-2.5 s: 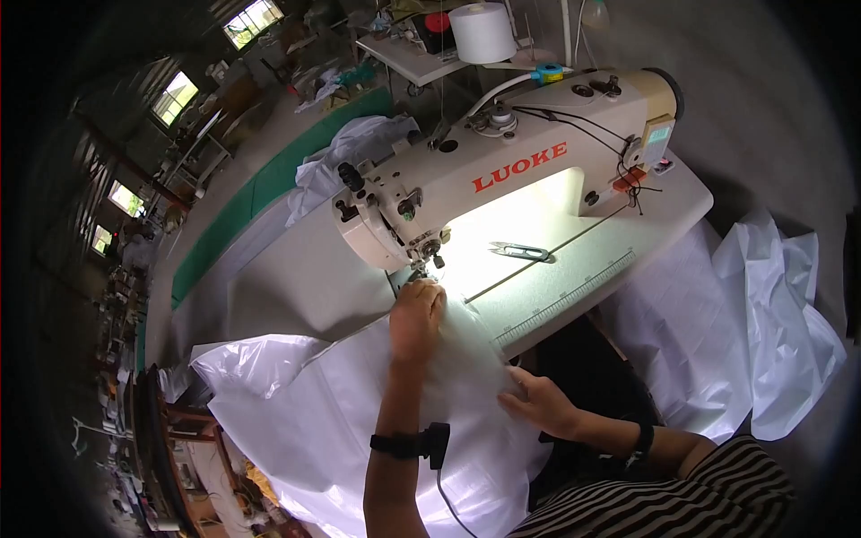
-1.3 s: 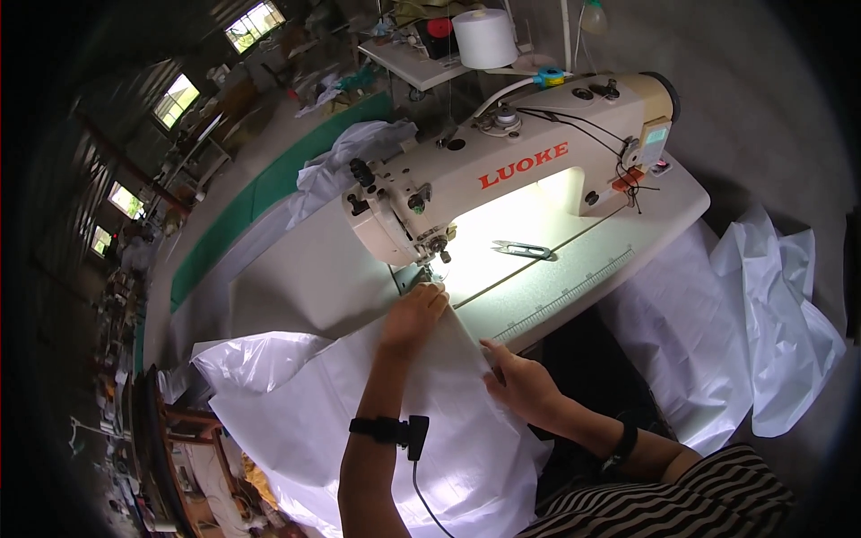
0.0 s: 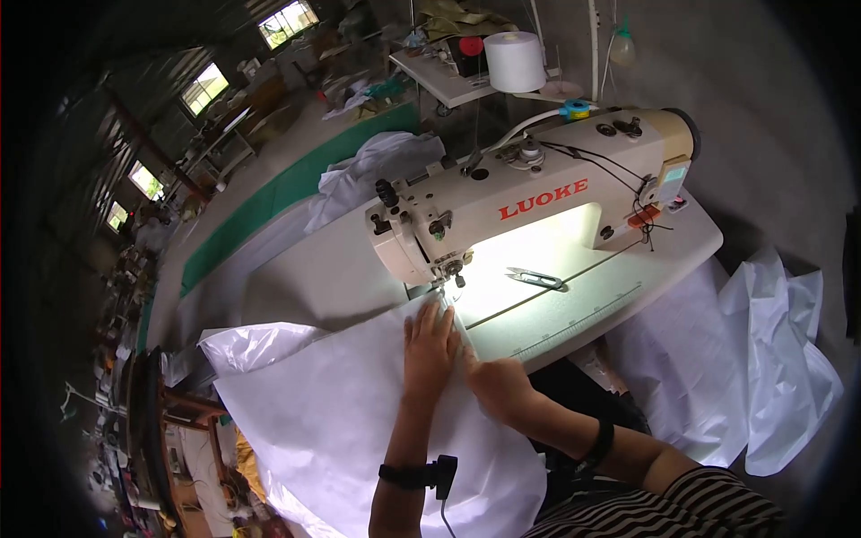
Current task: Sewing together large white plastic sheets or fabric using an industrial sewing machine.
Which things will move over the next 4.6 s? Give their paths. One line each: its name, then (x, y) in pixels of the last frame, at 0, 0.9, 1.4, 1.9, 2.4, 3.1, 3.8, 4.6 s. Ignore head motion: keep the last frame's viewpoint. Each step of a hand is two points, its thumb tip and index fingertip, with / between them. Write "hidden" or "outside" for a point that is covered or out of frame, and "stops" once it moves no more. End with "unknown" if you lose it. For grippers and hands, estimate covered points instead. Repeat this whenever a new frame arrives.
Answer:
large white plastic sheet: (370, 417) (361, 414) (360, 425) (374, 425) (379, 439) (383, 440) (384, 456) (367, 437)
left hand: (455, 333)/(448, 311) (453, 337)/(452, 315) (444, 340)/(445, 320) (488, 531)/(473, 513) (474, 522)/(472, 518) (499, 528)/(498, 529) (512, 534)/(513, 528) (532, 518)/(530, 521)
right hand: (481, 386)/(469, 348) (466, 266)/(473, 265) (489, 373)/(490, 362) (542, 459)/(546, 450) (515, 472)/(518, 453) outside outside (490, 407)/(480, 366)

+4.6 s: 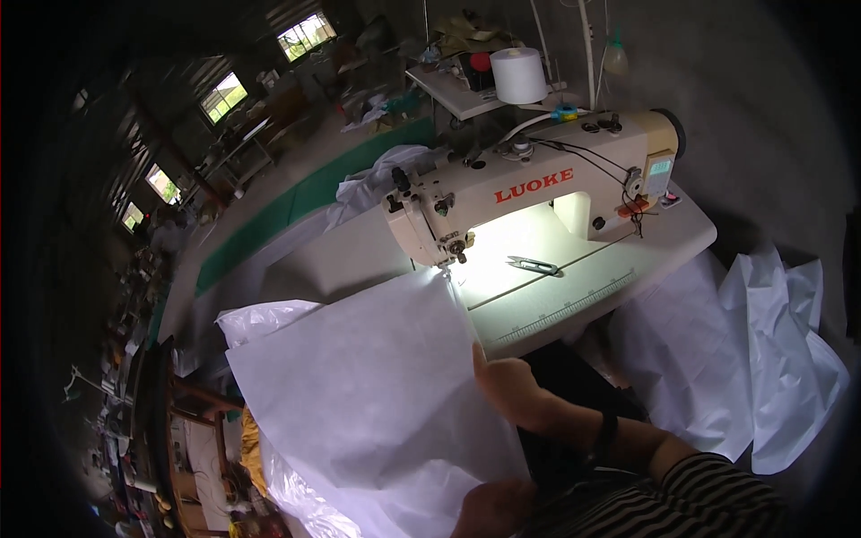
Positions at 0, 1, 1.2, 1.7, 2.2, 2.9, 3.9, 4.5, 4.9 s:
large white plastic sheet: (370, 403) (374, 374) (376, 376) (380, 383) (380, 391) (376, 394) (378, 397) (381, 382) (367, 374)
left hand: (526, 492)/(523, 496) (473, 431)/(454, 408) (470, 460)/(452, 438) (473, 461)/(429, 444) (441, 474)/(423, 457) (422, 526)/(427, 508) (500, 501)/(499, 499) (507, 498)/(506, 497) (521, 500)/(516, 501)
right hand: (490, 385)/(481, 345) (495, 361)/(489, 343) (500, 429)/(491, 421) (524, 418)/(517, 401) (492, 445)/(486, 430) (478, 503)/(481, 496) (538, 516)/(528, 504) (537, 442)/(521, 432) (481, 359)/(482, 340)

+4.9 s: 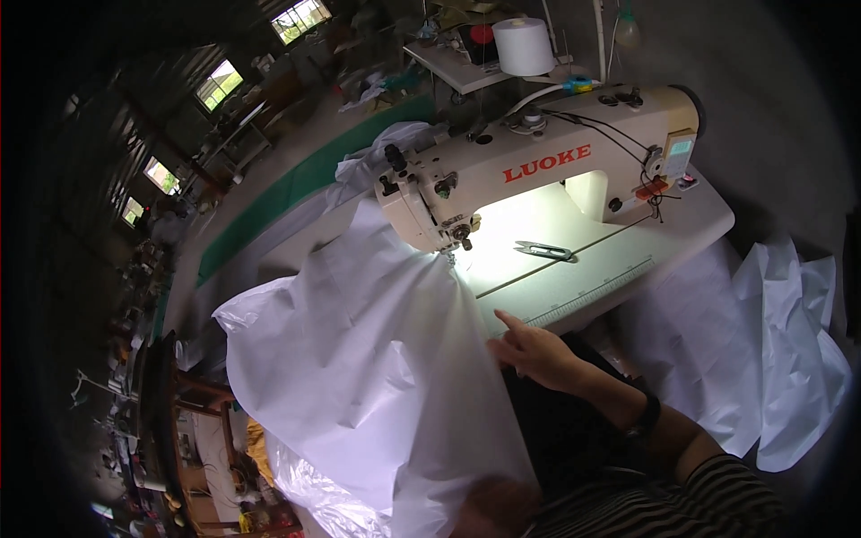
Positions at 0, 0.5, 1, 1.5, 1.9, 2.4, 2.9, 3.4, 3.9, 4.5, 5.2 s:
large white plastic sheet: (370, 370) (365, 360) (360, 358) (365, 367) (364, 368) (389, 371) (384, 367) (386, 365) (387, 372) (383, 366) (371, 366)
left hand: (532, 503)/(527, 505) (512, 435)/(513, 434) (482, 378)/(474, 355) (484, 431)/(460, 387) (436, 425)/(433, 407) (455, 434)/(446, 416) (469, 456)/(465, 453) (475, 443)/(466, 438) (496, 456)/(492, 447) (488, 450)/(481, 449) (505, 453)/(506, 449)
right hand: (494, 351)/(494, 329) (492, 348)/(484, 318) (478, 310)/(473, 290) (500, 440)/(500, 425) (502, 438)/(510, 429) (582, 401)/(585, 392) (498, 434)/(500, 427) (535, 449)/(532, 451) (516, 465)/(516, 455) (536, 477)/(548, 468) (523, 390)/(507, 404)

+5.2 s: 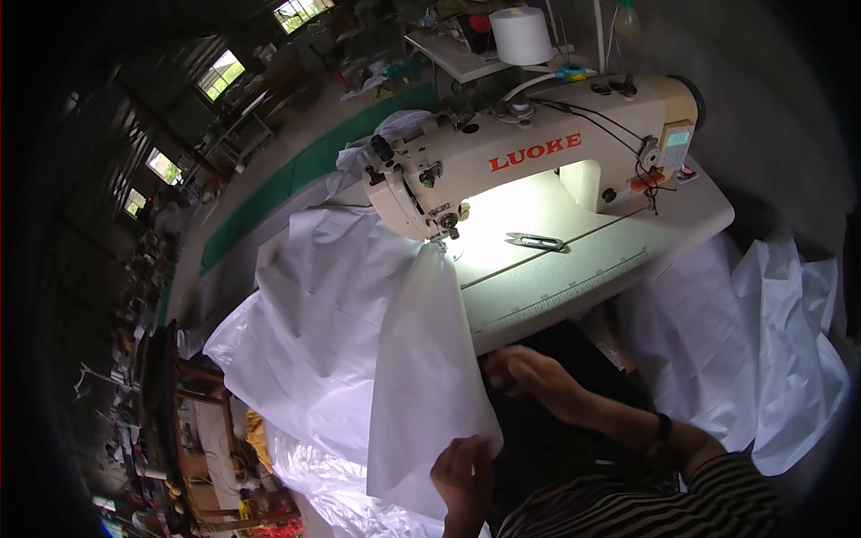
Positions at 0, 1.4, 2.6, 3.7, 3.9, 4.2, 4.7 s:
large white plastic sheet: (357, 356) (359, 353) (361, 354) (312, 312) (312, 305) (335, 334) (354, 353)
left hand: (489, 445)/(489, 441) (467, 419)/(454, 407) (454, 396)/(451, 387) (403, 448)/(393, 414) (364, 433)/(366, 388) (467, 471)/(473, 442) (356, 410)/(329, 385)
right hand: (507, 382)/(491, 396) (507, 381)/(492, 346) (465, 283)/(460, 267) (354, 377)/(347, 369) (376, 354)/(370, 348) (498, 383)/(496, 378) (492, 413)/(494, 406)

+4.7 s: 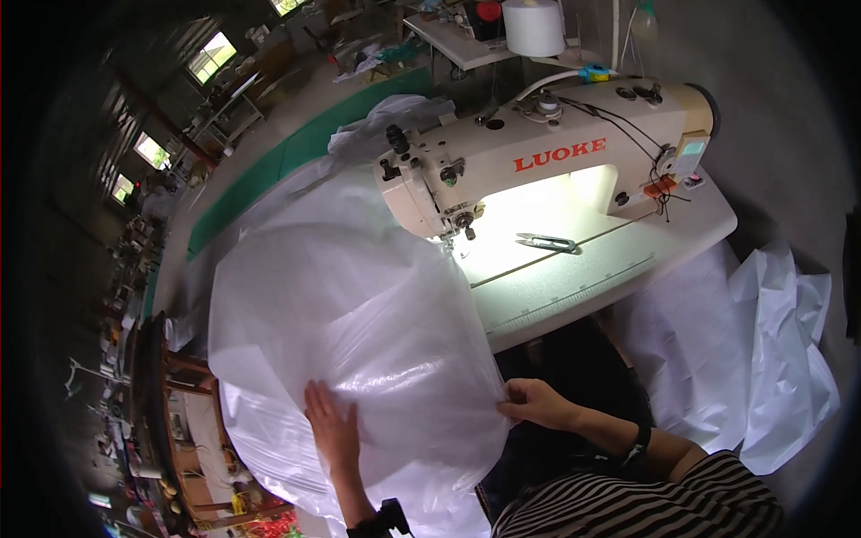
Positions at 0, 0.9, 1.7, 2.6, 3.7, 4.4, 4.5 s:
large white plastic sheet: (357, 350) (380, 348) (378, 352) (371, 345) (369, 376) (382, 383) (382, 382)
left hand: (357, 408)/(330, 383) (359, 457)/(342, 440) (334, 365)/(325, 353) (425, 386)/(416, 352) (526, 489)/(542, 479) (451, 309)/(457, 278) (449, 311)/(457, 281)
right hand: (498, 411)/(499, 403) (545, 429)/(533, 424) (544, 448)/(532, 441) (516, 427)/(512, 414) (515, 386)/(511, 387) (533, 379)/(528, 356) (535, 379)/(531, 352)

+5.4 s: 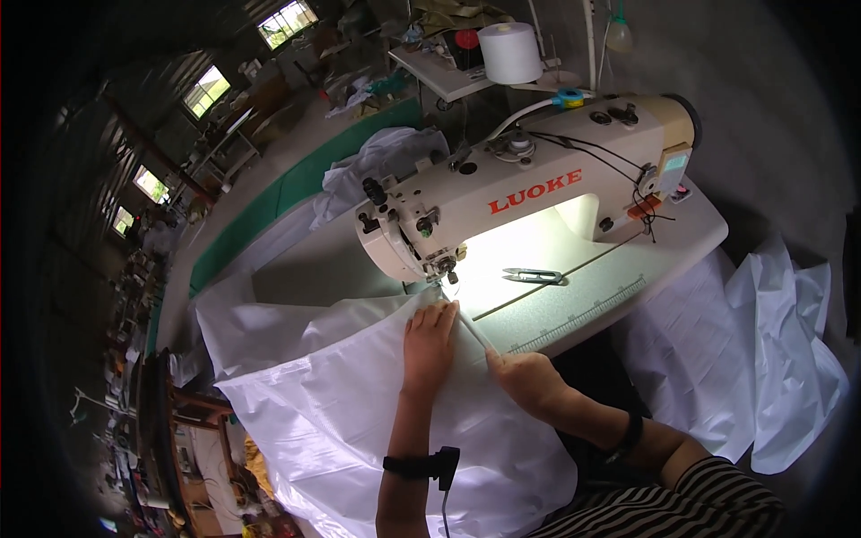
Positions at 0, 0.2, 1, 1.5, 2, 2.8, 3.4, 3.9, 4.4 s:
large white plastic sheet: (377, 410) (375, 409) (374, 404) (369, 394) (380, 407) (385, 410) (387, 420) (384, 427) (386, 433)
left hand: (448, 330)/(455, 308) (444, 331)/(449, 310) (437, 330)/(445, 304) (423, 318)/(435, 298) (493, 463)/(484, 443) (529, 484)/(522, 467) (518, 503)/(515, 492) (468, 528)/(469, 526) (492, 533)/(494, 526)
right hand: (504, 367)/(493, 349) (488, 341)/(496, 334) (471, 338)/(463, 325) (459, 334)/(449, 315) (549, 441)/(557, 427) (530, 529)/(522, 523) (540, 536)/(533, 531) (535, 484)/(534, 478) outside/(538, 533)

